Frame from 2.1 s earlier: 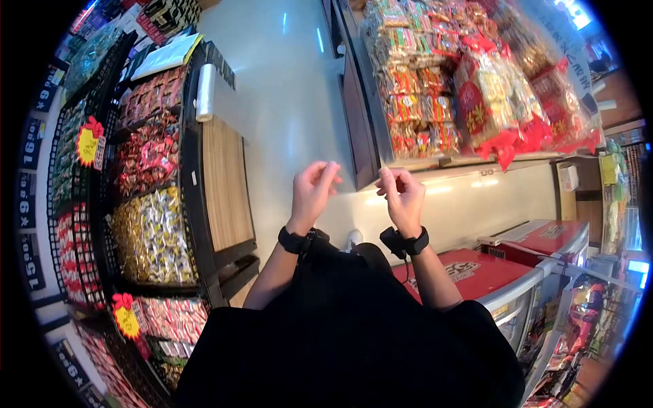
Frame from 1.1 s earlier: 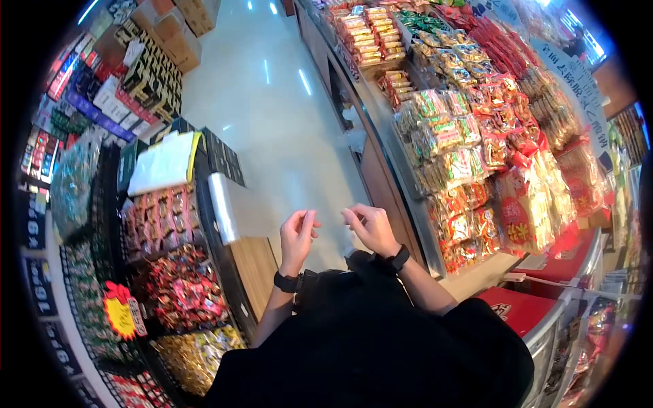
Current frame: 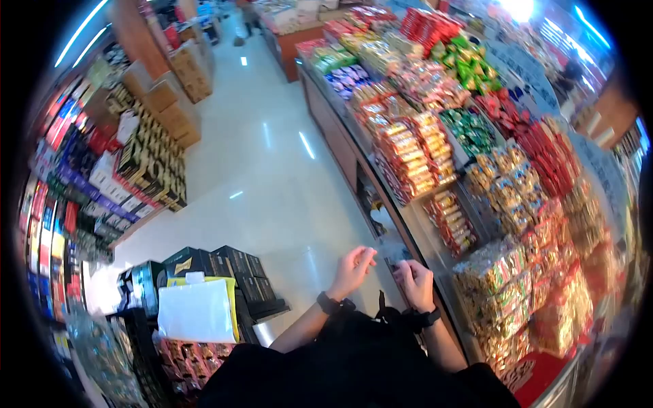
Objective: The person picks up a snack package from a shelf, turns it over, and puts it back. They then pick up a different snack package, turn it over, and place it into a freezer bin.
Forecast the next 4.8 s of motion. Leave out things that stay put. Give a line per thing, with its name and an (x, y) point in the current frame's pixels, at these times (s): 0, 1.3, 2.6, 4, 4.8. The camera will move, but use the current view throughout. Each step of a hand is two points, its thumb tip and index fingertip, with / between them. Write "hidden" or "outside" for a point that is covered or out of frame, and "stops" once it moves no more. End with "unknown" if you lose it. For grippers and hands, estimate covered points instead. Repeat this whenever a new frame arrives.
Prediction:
left hand: (372, 251)/(375, 255) (464, 191)/(464, 197) (454, 180)/(452, 195) (452, 219)/(450, 223) (459, 215)/(456, 220)
right hand: (401, 263)/(398, 267) (473, 214)/(468, 217) (467, 205)/(456, 207) (462, 222)/(460, 228) (468, 218)/(462, 225)

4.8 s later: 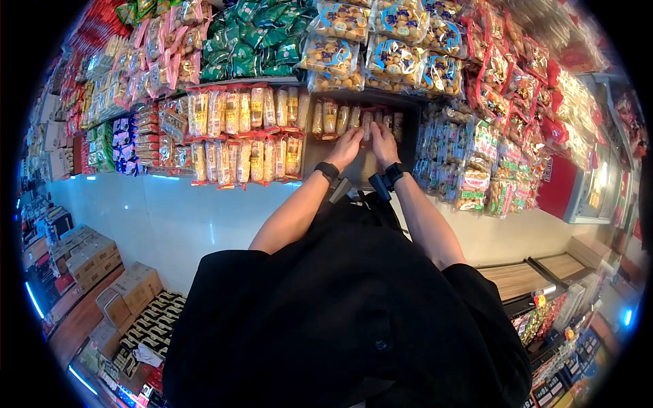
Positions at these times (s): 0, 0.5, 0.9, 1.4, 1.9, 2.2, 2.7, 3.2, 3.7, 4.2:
clear-wrapped snack bar with red ends: (366, 126) (365, 138) (357, 154) (376, 192) (453, 270) (475, 296) (504, 290) (538, 279) (549, 275) (564, 275)
left hand: (361, 130)/(361, 128) (356, 141)/(358, 140) (350, 158)/(350, 157) (370, 198)/(370, 186) (444, 272)/(448, 260) (469, 298)/(472, 289) (502, 291)/(503, 285) (536, 277)/(535, 272) (548, 275)/(547, 270) (562, 276)/(560, 271)
right hand: (373, 121)/(373, 124) (369, 134)/(367, 136) (366, 151)/(363, 151) (385, 194)/(384, 188) (460, 280)/(457, 270) (477, 303)/(477, 295) (502, 298)/(504, 289) (534, 284)/(537, 278) (546, 280)/(548, 276) (562, 283)/(564, 277)

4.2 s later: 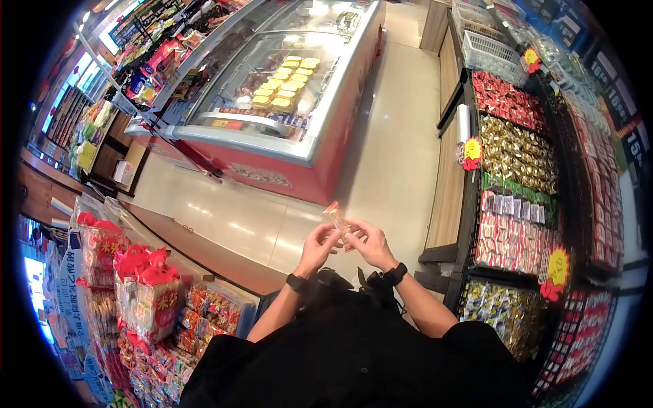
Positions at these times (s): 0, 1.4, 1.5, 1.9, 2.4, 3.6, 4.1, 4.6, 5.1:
clear-wrapped snack bar with red ends: (339, 224) (331, 82) (331, 78) (317, 72) (283, 61) (237, 92) (233, 98) (226, 98) (227, 101)
left hand: (338, 232)/(339, 227) (331, 83)/(330, 85) (331, 81)/(330, 83) (318, 75)/(314, 80) (283, 64)/(283, 70) (238, 94)/(237, 99) (235, 99)/(232, 103) (229, 101)/(227, 104) (229, 102)/(227, 104)
right hand: (349, 236)/(347, 222) (337, 81)/(332, 81) (337, 76)/(331, 76) (326, 71)/(318, 71) (288, 57)/(285, 60) (239, 87)/(241, 90) (236, 94)/(235, 97) (230, 95)/(229, 96) (231, 98)/(229, 99)

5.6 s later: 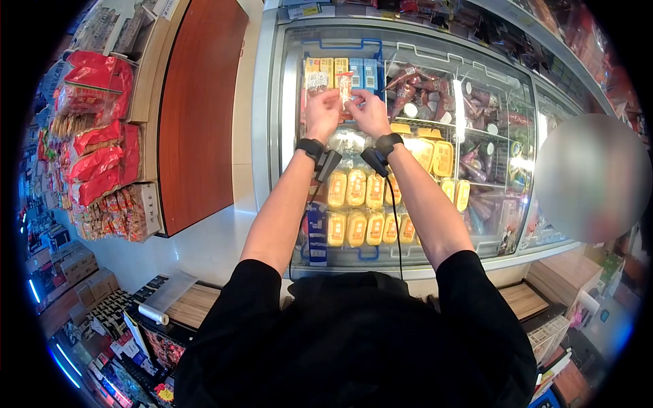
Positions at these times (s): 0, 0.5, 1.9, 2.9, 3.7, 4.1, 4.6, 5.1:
left hand: (340, 101)/(340, 95) (342, 115)/(340, 106) (296, 300)/(302, 291) (181, 337)/(186, 331) (140, 318)/(143, 311) (126, 308)/(128, 301) (111, 303)/(113, 298) (93, 281)/(96, 277)
right hand: (347, 104)/(352, 94) (367, 98)/(374, 92) (309, 297)/(309, 290) (179, 336)/(183, 333) (131, 306)/(136, 305) (120, 299)/(124, 297) (109, 299)/(112, 298) (90, 277)/(93, 277)

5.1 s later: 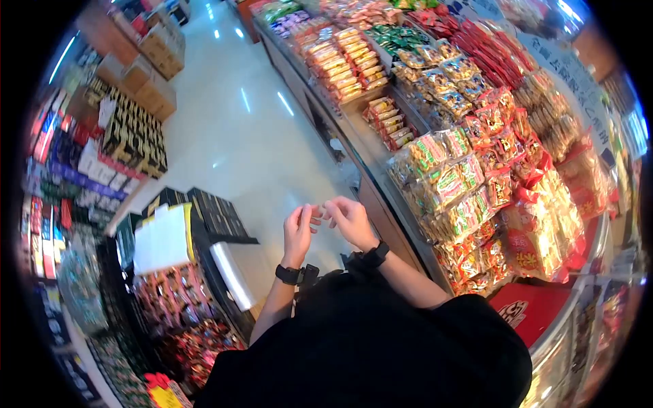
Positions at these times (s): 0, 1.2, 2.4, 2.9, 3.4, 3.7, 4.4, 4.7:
left hand: (307, 205)/(318, 208) (357, 81)/(360, 90) (375, 81)/(377, 89) (373, 90)/(374, 97) (379, 86)/(380, 93) (380, 100)/(380, 100) (382, 104)/(383, 105) (384, 96)/(388, 98)
right hand: (328, 203)/(325, 209) (366, 82)/(362, 89) (392, 90)/(386, 94) (384, 97)/(380, 100) (388, 98)/(384, 102) (385, 107)/(384, 111) (385, 105)/(384, 109) (388, 99)/(390, 105)

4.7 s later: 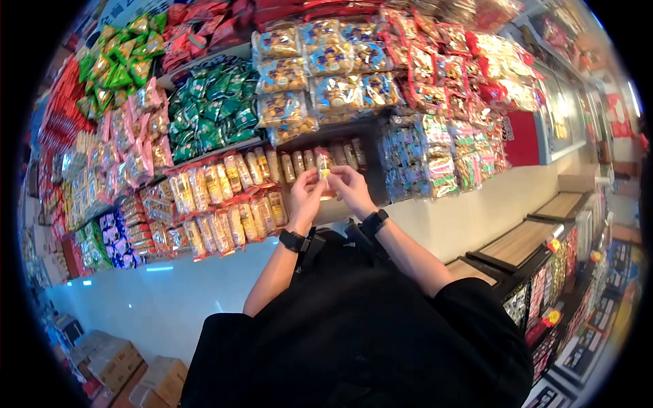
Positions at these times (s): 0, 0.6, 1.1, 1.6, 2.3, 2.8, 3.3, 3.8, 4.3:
red-ended snack bar with yellow label: (324, 172) (430, 212) (489, 276) (510, 274) (540, 237) (560, 229) (569, 211) (574, 187) (577, 173)
left hand: (325, 180)/(319, 170) (438, 226)/(438, 211) (500, 290)/(500, 281) (519, 281)/(519, 275) (549, 240)/(549, 235) (569, 232)/(568, 227) (576, 213)/(575, 209) (580, 187)/(579, 183) (583, 174)/(582, 171)
right hand: (330, 176)/(330, 171) (448, 230)/(448, 220) (502, 293)/(500, 285) (519, 285)/(518, 281) (550, 245)/(548, 242) (568, 236)/(567, 232) (576, 216)/(575, 213) (582, 190)/(581, 187) (585, 177)/(583, 174)

